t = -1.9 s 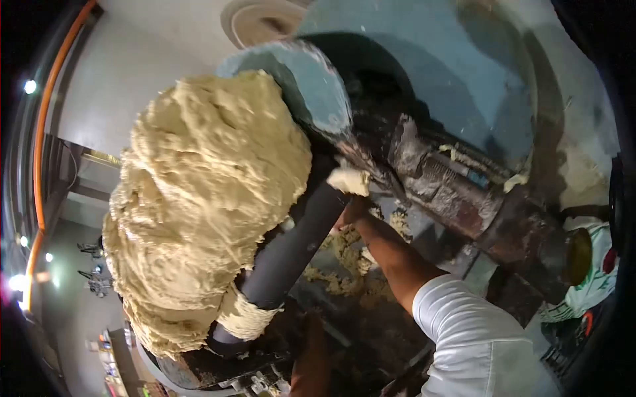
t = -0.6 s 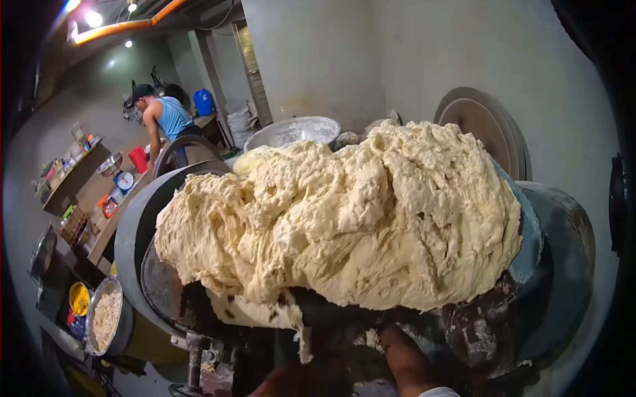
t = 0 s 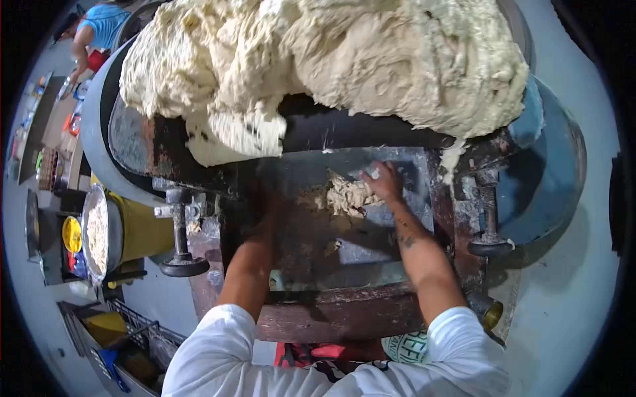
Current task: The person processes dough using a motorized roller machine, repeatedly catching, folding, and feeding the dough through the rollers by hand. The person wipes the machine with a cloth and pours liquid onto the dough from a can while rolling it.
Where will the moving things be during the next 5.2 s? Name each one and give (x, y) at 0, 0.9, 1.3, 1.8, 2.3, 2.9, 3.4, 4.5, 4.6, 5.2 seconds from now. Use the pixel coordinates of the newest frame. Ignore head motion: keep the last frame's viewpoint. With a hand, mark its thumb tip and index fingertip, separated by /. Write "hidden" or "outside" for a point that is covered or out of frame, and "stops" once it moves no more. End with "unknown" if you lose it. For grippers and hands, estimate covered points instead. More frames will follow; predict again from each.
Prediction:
large dough mass: (328, 60) (328, 60) (317, 55) (312, 47) (320, 51) (320, 51) (320, 51) (318, 29) (330, 38) (331, 56)
ribbed metal can: (484, 311) (484, 311) (484, 311) (484, 311) (484, 311) (484, 311) (484, 311) (484, 316) (486, 326) (560, 209)
clump of dough scraps: (345, 196) (338, 174) (314, 95) (215, 114) hidden hidden hidden hidden hidden hidden
small handful of dough scraps: hidden hidden hidden hidden hidden (323, 208) (343, 144) hidden hidden hidden
left hand: (291, 189)/(292, 179) (339, 196)/(312, 178) (298, 127)/(280, 98) (235, 171)/(242, 176) (320, 220)/(318, 211) (312, 212)/(312, 197) (345, 205)/(337, 165) (391, 84)/(374, 77) (437, 30)/outside (403, 6)/outside
right hand: (362, 175)/(376, 161) (373, 202)/(380, 172) (321, 137)/(339, 97) (274, 74)/(270, 28) (367, 222)/(373, 208) (336, 201)/(334, 190) (358, 187)/(370, 146) (473, 336)/(476, 334) (475, 344)/(477, 341) (595, 273)/(589, 242)

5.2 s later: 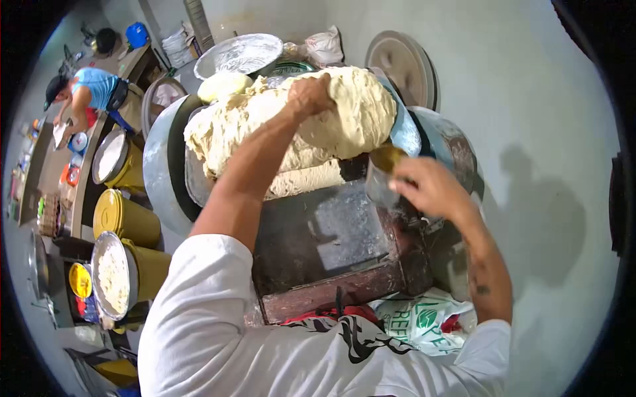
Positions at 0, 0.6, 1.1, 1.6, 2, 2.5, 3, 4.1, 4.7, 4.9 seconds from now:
ribbed metal can: (384, 176) (288, 107) (277, 100) (336, 89) (374, 84) (356, 78) (254, 104) (415, 206) (433, 270) (442, 270)
left hand: (332, 106)/(324, 86) (283, 129)/(256, 98) (262, 134)/(229, 104) (238, 123)/(231, 106) (237, 124)/(232, 107) (237, 126)/(231, 109) (189, 134)/(188, 122) (264, 221)/(263, 212) (345, 251)/(338, 250) (359, 251)/(351, 249)
right hand: (395, 186)/(398, 180) (279, 103)/(281, 89) (265, 93)/(267, 81) (321, 81)/(330, 75) (357, 72)/(366, 70) (340, 67)/(350, 64) (238, 99)/(248, 88) (424, 215)/(435, 213) (427, 283)/(428, 280) (433, 282)/(437, 273)

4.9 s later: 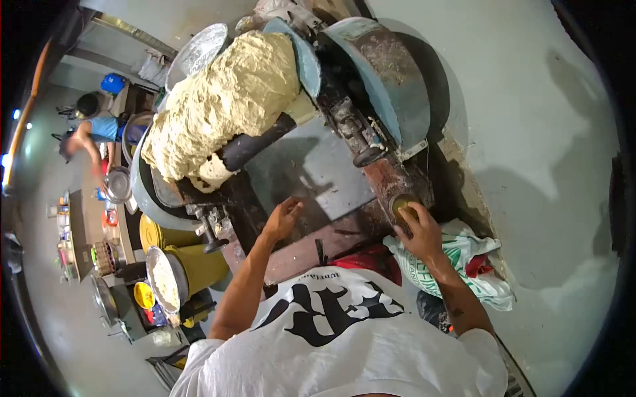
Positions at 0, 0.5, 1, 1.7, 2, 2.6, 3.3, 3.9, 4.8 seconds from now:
ribbed metal can: (403, 208) (403, 211) (386, 179) (266, 25) (258, 19) (249, 13) (412, 188) (403, 193) (401, 200)
left hand: (301, 202)/(302, 201) (296, 205)/(298, 204) (283, 193)/(286, 190) (273, 268)/(277, 261) (267, 254)/(271, 247) (262, 235)/(271, 227) (288, 211)/(294, 209) (264, 249)/(266, 248) (266, 269)/(271, 267)
right hand: (401, 225)/(404, 212) (412, 213)/(419, 204) (399, 187)/(404, 182) (231, 29)/(237, 17) (222, 25)/(229, 17) (216, 12)/(239, 1) (408, 208)/(410, 204) (407, 211)/(409, 197) (328, 78)/(330, 81)

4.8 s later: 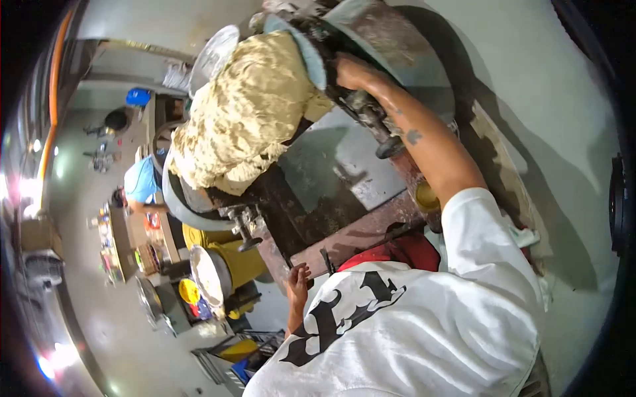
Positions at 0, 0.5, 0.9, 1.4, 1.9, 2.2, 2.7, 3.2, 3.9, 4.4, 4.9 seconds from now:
large dough mass: (241, 111) (241, 111) (241, 111) (241, 111) (241, 111) (241, 111) (241, 111) (241, 111) (253, 118) (233, 115) (195, 119)
left hand: (301, 268)/(305, 265) (268, 264)/(268, 259) (221, 239)/(221, 233) (231, 208)/(222, 195) (227, 208)/(219, 196) (229, 224)/(227, 215) (245, 190)/(249, 184) (235, 179)/(237, 184) (189, 121)/(194, 120) (180, 129)/(184, 129) (161, 153)/(159, 152)
right hand: (342, 78)/(345, 82) (347, 85)/(349, 74) (346, 169)/(344, 160) (343, 222)/(345, 212) (312, 223)/(317, 211) (350, 235)/(353, 224) (327, 228)/(330, 218) (305, 180)/(307, 167) (231, 58)/(247, 48) (215, 65)/(234, 52) (191, 69)/(200, 49)

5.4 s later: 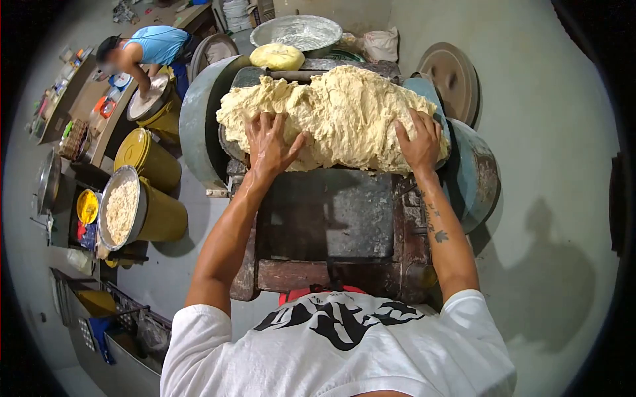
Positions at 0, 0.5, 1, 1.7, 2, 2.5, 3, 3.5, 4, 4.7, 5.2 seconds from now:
large dough mass: (333, 121) (333, 118) (336, 117) (333, 117) (331, 116) (329, 121) (325, 129) (337, 131) (334, 137) (334, 147) (330, 144)
left hand: (303, 136)/(284, 115) (307, 138)/(286, 115) (313, 139)/(288, 115) (318, 145)/(291, 124) (319, 147)/(291, 126) (319, 154)/(292, 135) (309, 184)/(295, 164) (248, 116)/(255, 120) (275, 167)/(264, 154) (351, 203)/(352, 196) (309, 211)/(311, 199)
right hand: (398, 124)/(412, 110) (396, 126)/(411, 111) (393, 130)/(409, 114) (389, 134)/(405, 116) (387, 136)/(403, 118) (377, 147)/(399, 128) (389, 163)/(400, 135) (416, 96)/(412, 103) (430, 136)/(420, 122) (373, 188)/(394, 173) (337, 179)/(381, 177)

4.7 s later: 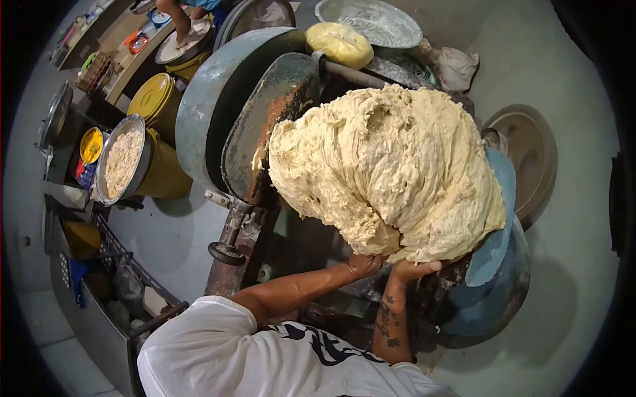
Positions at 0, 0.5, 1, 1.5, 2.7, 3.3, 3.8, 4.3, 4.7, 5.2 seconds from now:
large dough mass: (388, 171) (385, 169) (396, 185) (401, 199) (390, 214) (407, 245) (421, 222) (403, 186) (402, 187) (413, 243)
left hand: (385, 254)/(389, 244) (332, 269)/(339, 249) (269, 184)/(278, 156) (316, 224)/(279, 187) (324, 254)/(303, 230) (386, 139)/(366, 111) (342, 230)/(331, 205) (341, 249)/(325, 232) (337, 247)/(331, 231) (402, 213)/(393, 162)
right hand: (436, 269)/(463, 247) (387, 230)/(443, 245) (397, 228)/(455, 245) (381, 243)/(445, 251) (392, 357)/(409, 346) (481, 292)/(512, 261) (438, 274)/(460, 255) (390, 266)/(417, 258) (389, 264)/(416, 254) (400, 367)/(412, 360)

